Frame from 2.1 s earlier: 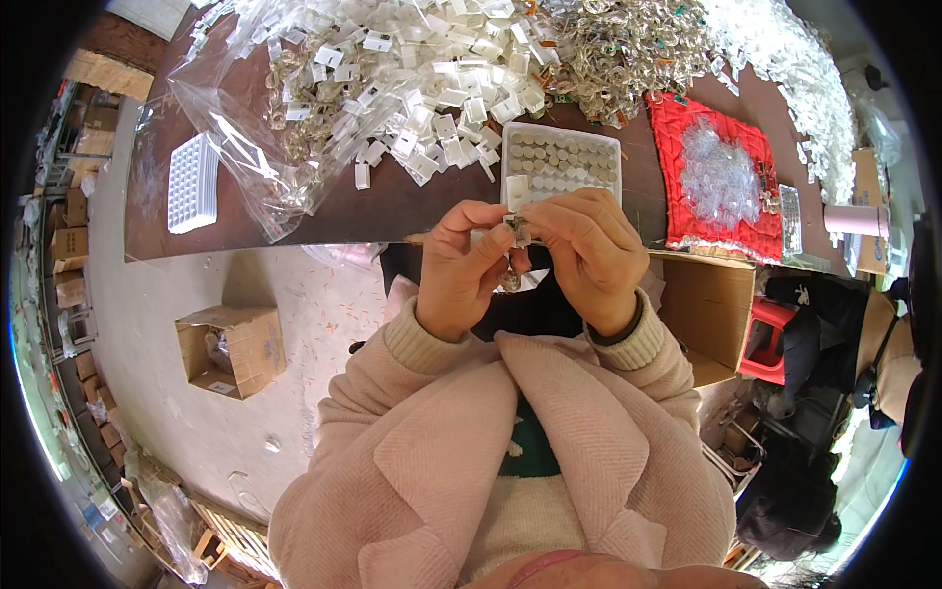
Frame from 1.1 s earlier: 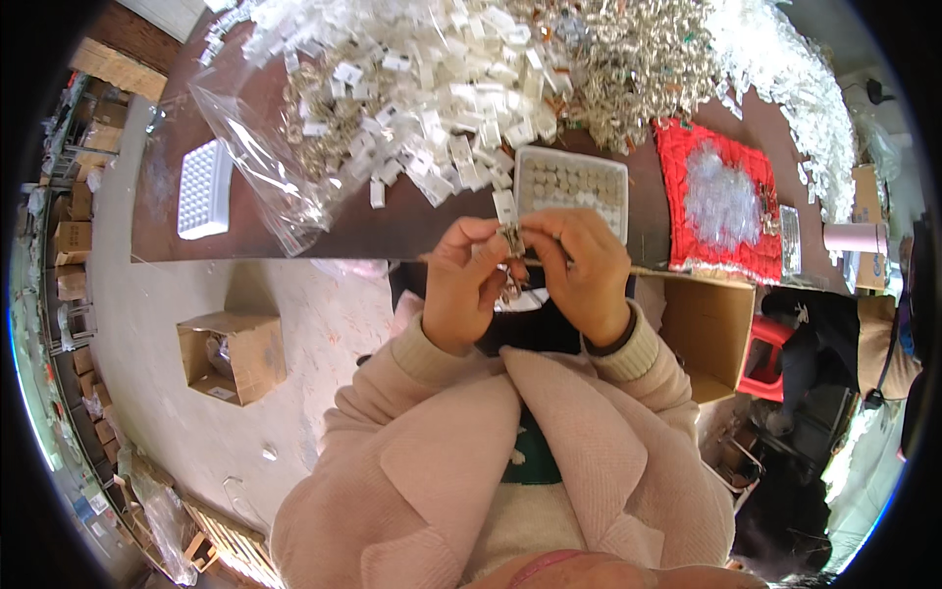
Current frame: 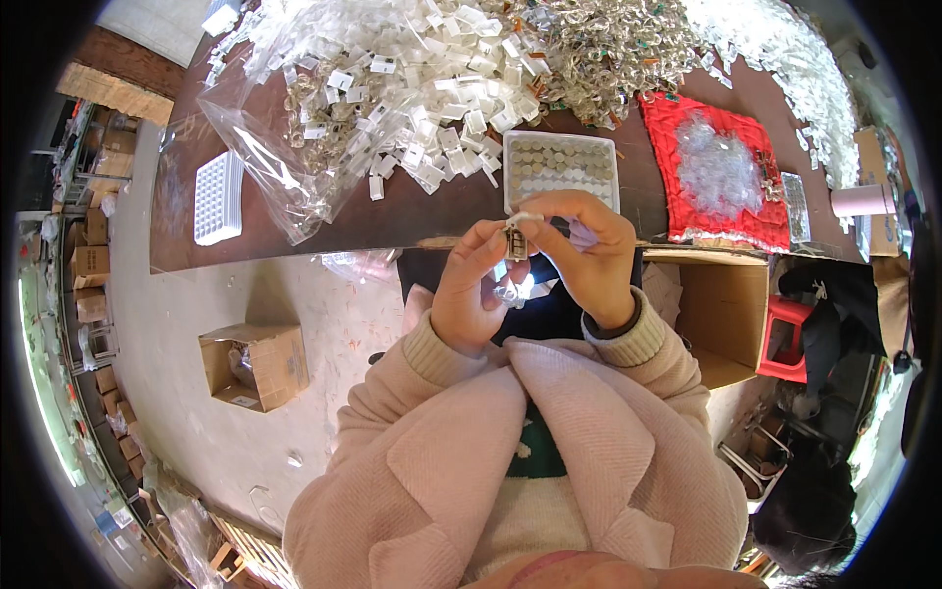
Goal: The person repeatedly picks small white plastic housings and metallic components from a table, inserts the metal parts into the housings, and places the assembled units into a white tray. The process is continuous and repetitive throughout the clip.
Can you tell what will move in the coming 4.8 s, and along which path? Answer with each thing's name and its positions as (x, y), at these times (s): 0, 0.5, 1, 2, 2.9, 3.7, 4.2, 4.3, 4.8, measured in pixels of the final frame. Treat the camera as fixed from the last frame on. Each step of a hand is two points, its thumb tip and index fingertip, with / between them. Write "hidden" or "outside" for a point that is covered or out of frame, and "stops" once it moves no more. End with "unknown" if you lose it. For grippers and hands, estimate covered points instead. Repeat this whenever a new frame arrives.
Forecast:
white plastic housing with metal clasp: (517, 240) (514, 250) (562, 261) (582, 261) (509, 267) (485, 195) (470, 200) (468, 200) (479, 203)
left hand: (490, 236)/(504, 229) (484, 229)/(512, 223) (543, 250)/(559, 247) (562, 247)/(571, 240) (496, 253)/(501, 239) (470, 192)/(479, 182) (452, 197)/(462, 181) (451, 198)/(461, 182) (461, 200)/(472, 185)
right hand: (523, 231)/(525, 210) (528, 251)/(525, 236) (680, 216)/(684, 202) (614, 250)/(614, 230) (535, 255)/(533, 239) (518, 188)/(516, 168) (542, 68)/(537, 52) (545, 62)/(542, 43) (663, 34)/(662, 19)

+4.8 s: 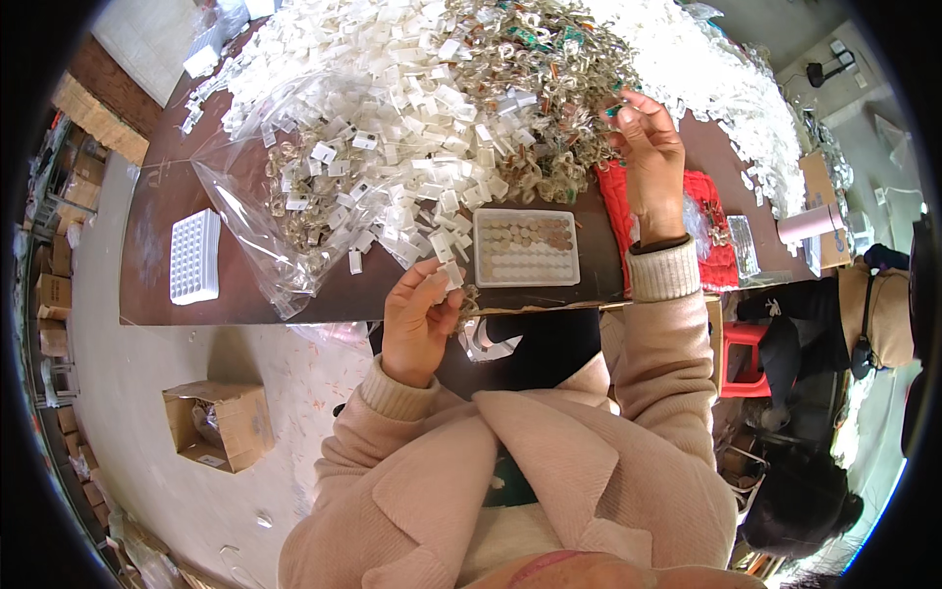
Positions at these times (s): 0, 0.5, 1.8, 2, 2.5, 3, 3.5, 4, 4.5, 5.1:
white plastic housing with metal clasp: (452, 277) (454, 277) (453, 278) (453, 277) (477, 287) (462, 298) (457, 300) (457, 304) stops
small green circuit board: (614, 110) (686, 136) (635, 164) (637, 159) (582, 214) (488, 305) (480, 311) (477, 314) (482, 317) (480, 322)
left hand: (436, 274)/(445, 260) (439, 272)/(450, 261) (438, 274)/(449, 261) (438, 273)/(449, 260) (466, 294)/(460, 275) (469, 314)/(452, 295) (470, 324)/(448, 302) (472, 323)/(450, 306) (471, 329)/(449, 306) (473, 330)/(448, 313)
right hand: (621, 111)/(621, 95) (691, 140)/(692, 123) (635, 172)/(639, 162) (639, 168)/(644, 159) (544, 276)/(538, 259) (504, 309)/(500, 294) (498, 317)/(490, 301) (495, 320)/(487, 305) stops

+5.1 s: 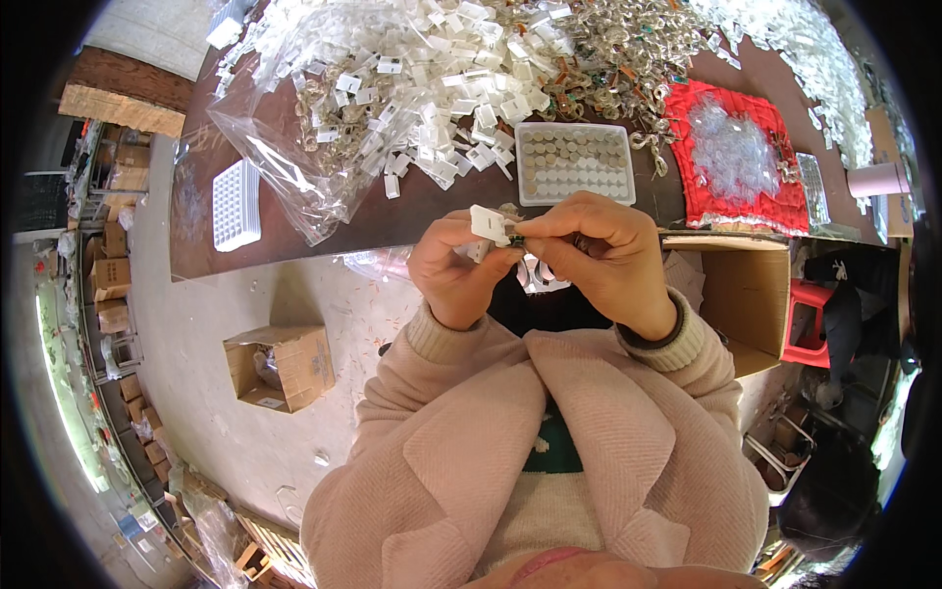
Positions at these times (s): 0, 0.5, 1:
right hand: (536, 246)/(523, 225) (539, 247)/(530, 227) (523, 265)/(513, 238)

